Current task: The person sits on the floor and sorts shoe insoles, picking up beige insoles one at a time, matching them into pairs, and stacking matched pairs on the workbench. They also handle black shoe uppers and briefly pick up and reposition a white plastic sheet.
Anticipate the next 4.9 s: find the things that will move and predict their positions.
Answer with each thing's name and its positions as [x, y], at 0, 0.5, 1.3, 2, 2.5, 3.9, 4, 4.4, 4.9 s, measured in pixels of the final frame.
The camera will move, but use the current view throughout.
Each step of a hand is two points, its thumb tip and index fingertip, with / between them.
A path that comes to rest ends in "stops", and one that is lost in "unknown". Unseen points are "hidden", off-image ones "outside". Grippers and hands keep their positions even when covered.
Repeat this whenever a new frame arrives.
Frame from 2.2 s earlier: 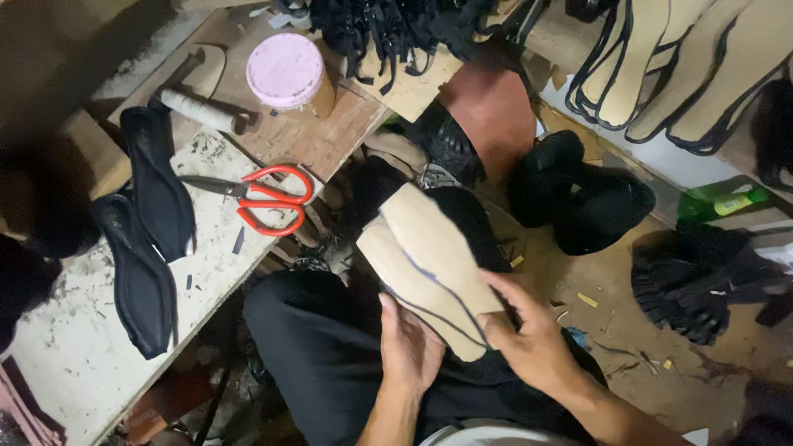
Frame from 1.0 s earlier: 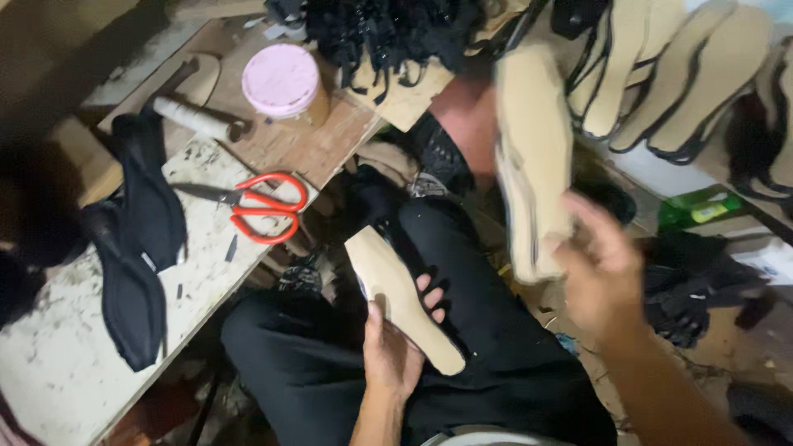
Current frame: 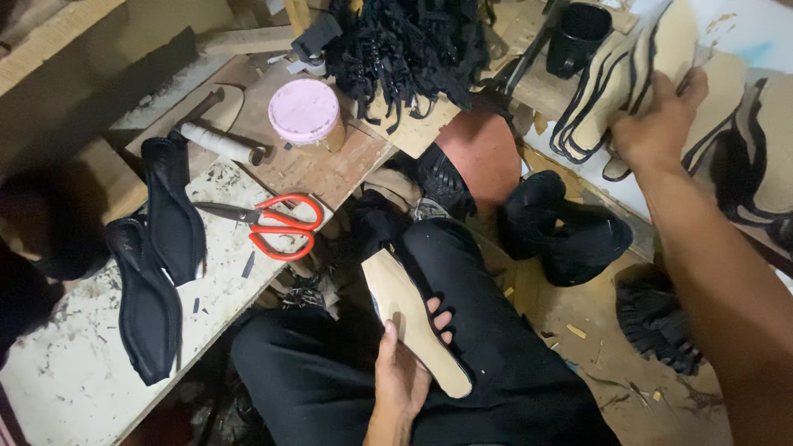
beige insole with black edging: [663, 62] [631, 64] [616, 73] [616, 73] hidden hidden hidden hidden hidden
beige insole: [411, 320] [411, 321] [515, 231] [668, 103] hidden hidden hidden hidden hidden
black insole with beige underside: [145, 301] [145, 301] [145, 301] [145, 301] [145, 301] [379, 315] [390, 311] [382, 293] [430, 257]
black insole with beige underside: [174, 213] [174, 213] [174, 213] [174, 213] [174, 213] [439, 382] [440, 384] [454, 378] [410, 334]
left hand: [386, 319]/[415, 297] [386, 320]/[416, 297] [402, 320]/[429, 293] [406, 313]/[421, 286] [213, 294]/[177, 269] [405, 368]/[392, 322] [413, 358]/[358, 315] [417, 356]/[420, 323] [380, 326]/[390, 308]
right hand: [612, 109]/[646, 72] [561, 115]/[607, 76] [542, 270]/[545, 231] [574, 216]/[583, 187] [441, 331]/[433, 315] [445, 353]/[426, 312] [443, 335]/[431, 303] [435, 333]/[429, 288] [482, 295]/[477, 259]

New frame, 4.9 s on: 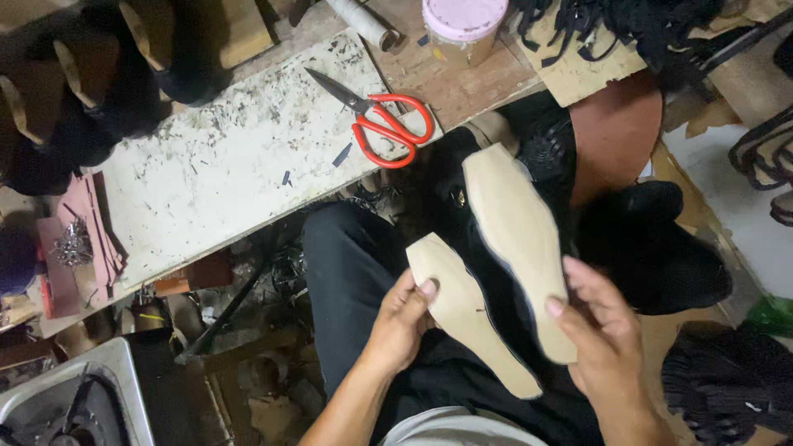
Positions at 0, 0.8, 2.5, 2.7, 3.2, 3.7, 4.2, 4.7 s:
black insole with beige underside: [522, 244] outside outside outside outside hidden hidden hidden
black insole with beige underside: [467, 312] outside outside outside outside hidden hidden hidden
red-handled scissors: [374, 116] [374, 116] [374, 116] [374, 116] [374, 116] [374, 116] [372, 76] [387, 71]
white plastic sheet: hidden hidden outside outside outside [370, 342] [357, 287] [230, 184]
left hand: [431, 284]/[446, 270] [459, 313]/[464, 291] outside/[480, 373] [454, 286]/[463, 229] [455, 250]/[430, 217] [442, 291]/[432, 228] [391, 246]/[402, 221] [195, 244]/[213, 229]
right hand: [553, 304]/[563, 265] outside outside outside outside [450, 386]/[444, 369] [405, 128]/[398, 100] [402, 100]/[395, 54]

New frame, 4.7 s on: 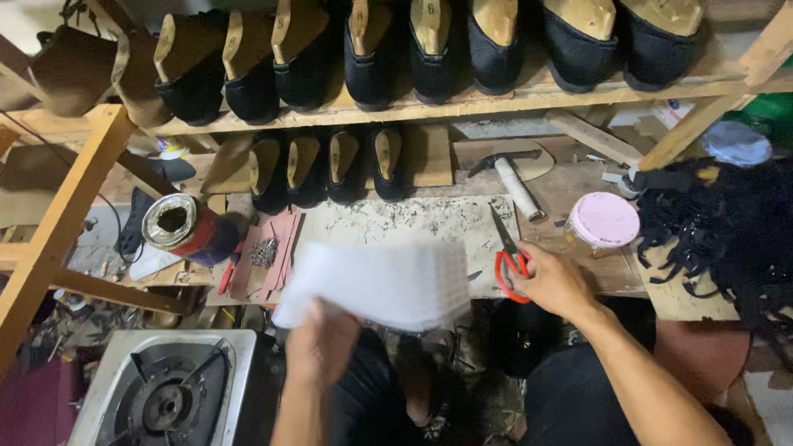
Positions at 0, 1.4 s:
red-handled scissors: [511, 254] [547, 241]
white plastic sheet: [374, 285] [358, 258]
left hand: [327, 312]/[340, 305] [291, 245]/[304, 223]
right hand: [513, 277]/[519, 243] [525, 401]/[524, 386]

